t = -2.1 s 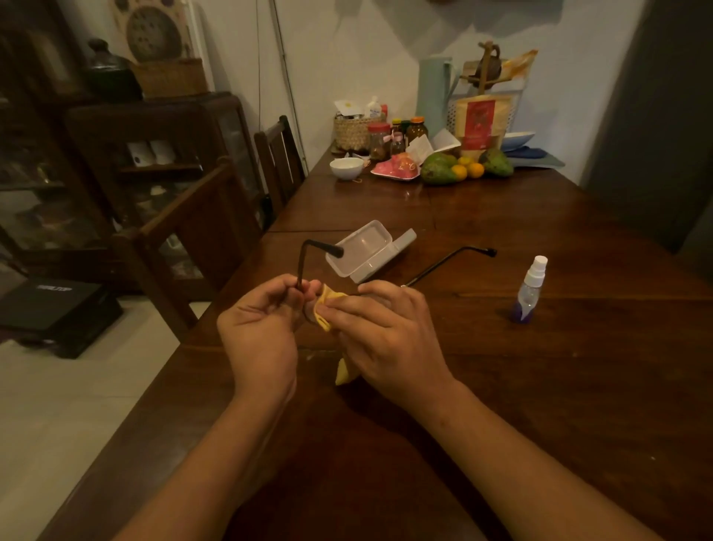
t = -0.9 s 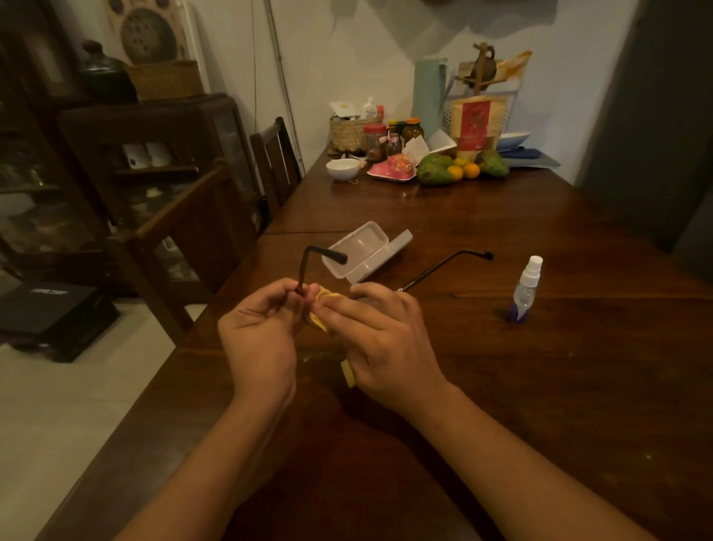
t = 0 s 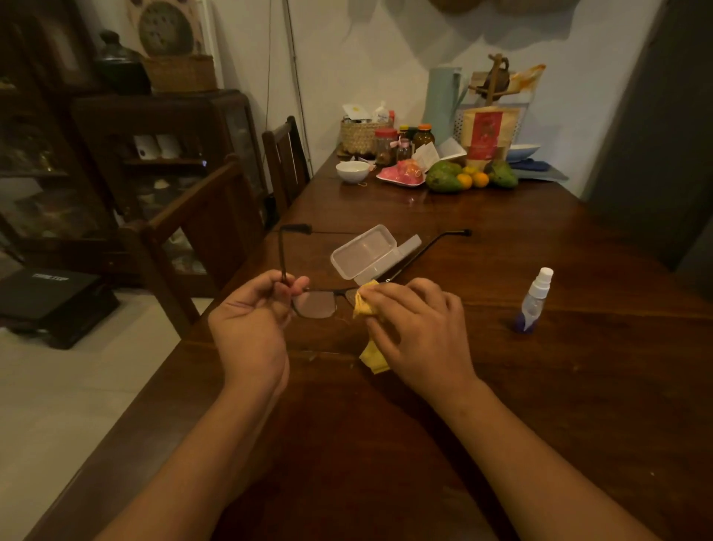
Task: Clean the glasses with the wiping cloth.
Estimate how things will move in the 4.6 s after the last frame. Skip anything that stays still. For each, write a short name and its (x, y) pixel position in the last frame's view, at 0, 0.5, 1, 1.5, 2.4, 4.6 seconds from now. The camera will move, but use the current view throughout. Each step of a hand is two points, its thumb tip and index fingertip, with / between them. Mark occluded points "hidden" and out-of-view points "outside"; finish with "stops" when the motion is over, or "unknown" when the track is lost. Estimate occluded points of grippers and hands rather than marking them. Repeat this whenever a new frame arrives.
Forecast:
yellow wiping cloth: (369, 329) (377, 341) (376, 338) (370, 337) (370, 332) (378, 344)
left hand: (282, 286)/(287, 273) (284, 288)/(290, 277) (287, 292)/(298, 279) (281, 285)/(290, 277) (272, 286)/(274, 285) (290, 286)/(292, 285)
right hand: (369, 320)/(366, 289) (378, 324)/(367, 306) (384, 321)/(366, 304) (376, 319)/(358, 292) (370, 322)/(362, 297) (389, 303)/(368, 307)

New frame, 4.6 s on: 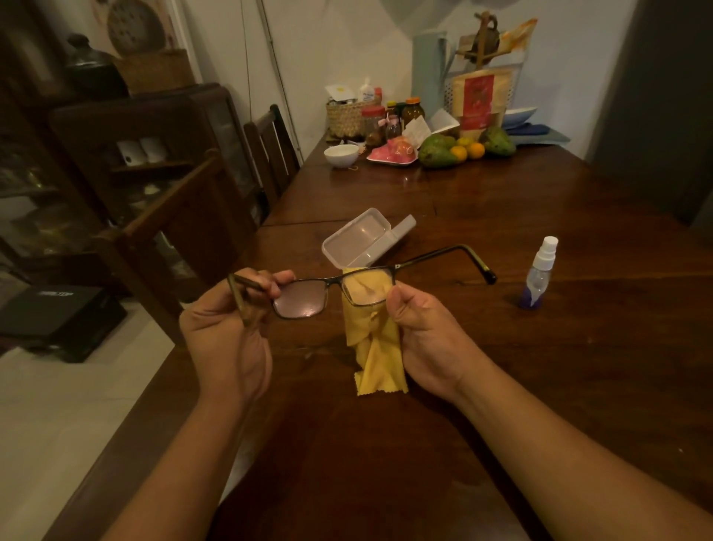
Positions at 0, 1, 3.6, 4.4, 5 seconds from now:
black-framed glasses: (333, 287) (318, 284) (346, 313) (344, 305) (313, 287)
yellow wiping cloth: (373, 336) (382, 326) (383, 345) (385, 338) (352, 321)
left hand: (270, 282)/(271, 282) (260, 290)/(262, 280) (281, 300)/(293, 288) (287, 290)/(288, 287) (259, 295)/(257, 270)
right hand: (380, 290)/(360, 297) (403, 277)/(372, 271) (387, 320)/(361, 295) (383, 319)/(369, 275) (351, 282)/(349, 277)

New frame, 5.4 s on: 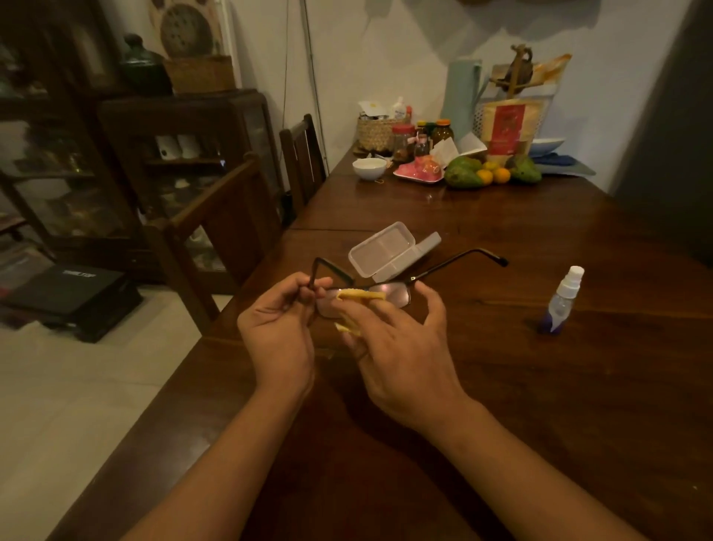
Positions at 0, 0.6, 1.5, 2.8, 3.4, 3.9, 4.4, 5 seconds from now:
black-framed glasses: (361, 293) (367, 301) (369, 310) (375, 302) (369, 302) (354, 304) (349, 310) (356, 313)
yellow wiping cloth: (352, 307) (345, 313) (359, 331) (385, 332) (380, 328) (423, 289) (375, 312) (389, 315)
left hand: (309, 296)/(312, 278) (320, 296)/(329, 282) (317, 300)/(324, 285) (368, 312)/(364, 298) (371, 307)/(367, 279) (348, 294)/(348, 275) (341, 296)/(350, 283) (350, 300)/(361, 290)
right hand: (348, 333)/(336, 297) (360, 337)/(345, 309) (366, 344)/(349, 315) (400, 298)/(398, 285) (401, 296)/(395, 277) (434, 265)/(443, 240) (392, 320)/(371, 278) (413, 313)/(397, 276)

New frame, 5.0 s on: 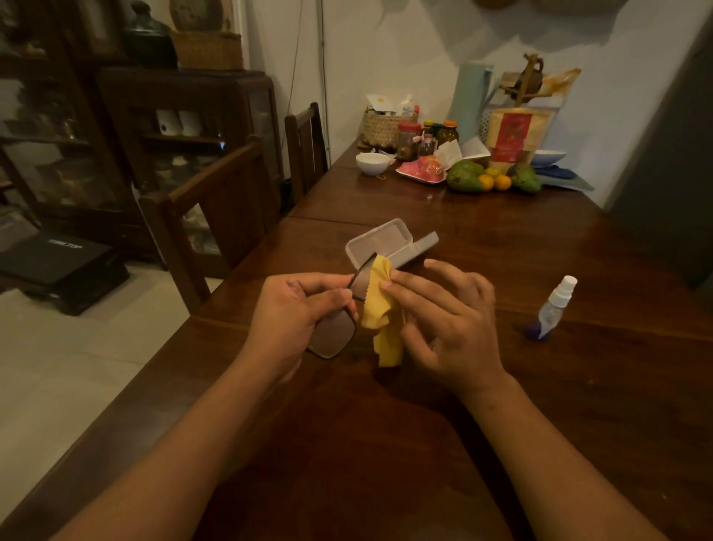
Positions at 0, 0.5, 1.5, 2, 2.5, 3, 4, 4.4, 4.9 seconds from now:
yellow wiping cloth: (382, 309) (368, 294) (316, 345) (333, 363) (327, 356) (335, 348) (328, 354) (326, 350) (357, 342)
left hand: (345, 290)/(357, 281) (346, 299)/(362, 291) (339, 280)/(340, 281) (341, 279)/(341, 278) (343, 280)/(343, 280) (343, 280)/(343, 278) (345, 282)/(343, 281) (341, 281)/(341, 279) (335, 278)/(335, 277)
right hand: (406, 308)/(393, 270) (388, 320)/(375, 275) (337, 368)/(310, 331) (361, 363)/(331, 330) (350, 361)/(322, 325) (367, 341)/(346, 304) (350, 350)/(330, 314) (342, 347)/(327, 317) (369, 314)/(347, 321)

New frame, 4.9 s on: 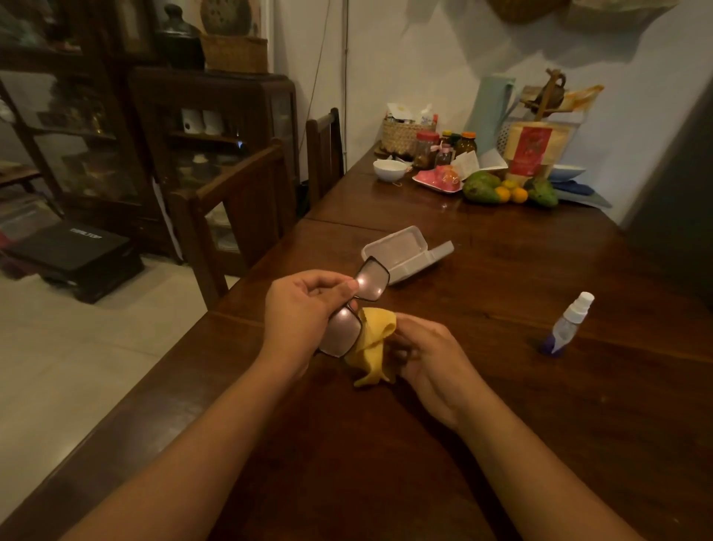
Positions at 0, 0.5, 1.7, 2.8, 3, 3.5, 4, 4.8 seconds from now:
black-framed glasses: (356, 305) (360, 306) (372, 304) (354, 293) (357, 294) (354, 290) (362, 296) (358, 300)
yellow wiping cloth: (372, 345) (360, 358) (354, 357) (348, 363) (352, 363) (342, 375) (349, 378) (364, 363)
left hand: (354, 281)/(354, 280) (360, 284)/(359, 282) (368, 285)/(366, 283) (350, 275)/(351, 274) (353, 277)/(353, 275) (350, 271)/(348, 271) (360, 277)/(358, 274) (357, 279)/(355, 273)
right hand: (386, 318)/(364, 324) (366, 327)/(354, 324) (356, 340)/(347, 318) (344, 339)/(346, 314) (351, 334)/(352, 302) (347, 352)/(336, 319) (351, 350)/(343, 314) (374, 335)/(365, 314)

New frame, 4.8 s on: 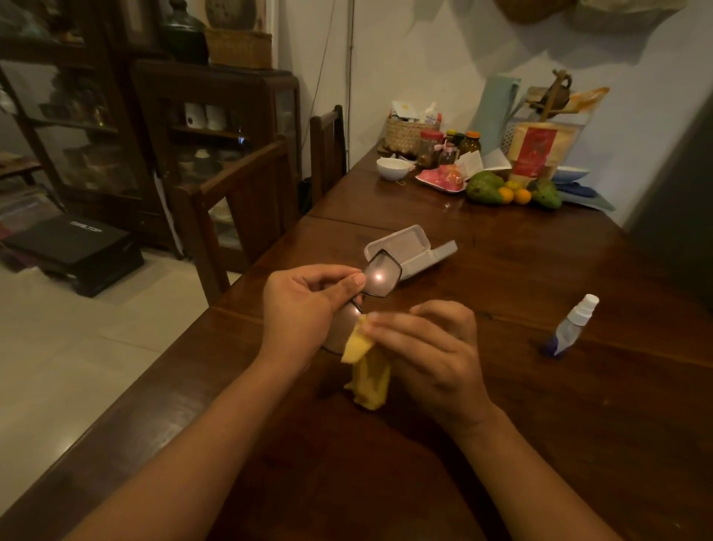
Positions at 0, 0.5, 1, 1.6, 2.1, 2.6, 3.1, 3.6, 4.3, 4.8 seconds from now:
black-framed glasses: (362, 299) (367, 313) (371, 322) (356, 311) (358, 305) (357, 301) (363, 303) (369, 304) (356, 314) (333, 319)
yellow wiping cloth: (368, 363) (384, 349) (399, 350) (344, 374) (360, 366) (356, 342) (356, 362) (362, 360) (383, 343) (421, 329)
left hand: (362, 278)/(359, 271) (368, 289)/(369, 287) (377, 310)/(376, 303) (361, 302)/(358, 290) (362, 294)/(358, 284) (360, 290)/(355, 279) (365, 288)/(359, 277) (372, 288)/(365, 275) (363, 303)/(361, 291) (348, 297)/(349, 293)
right hand: (378, 334)/(369, 313) (396, 320)/(392, 299) (409, 315)/(405, 300) (350, 363)/(338, 337) (362, 342)/(356, 326) (355, 356)/(346, 325) (383, 312)/(362, 306) (373, 331)/(379, 303) (411, 313)/(416, 298) (440, 287)/(446, 263)

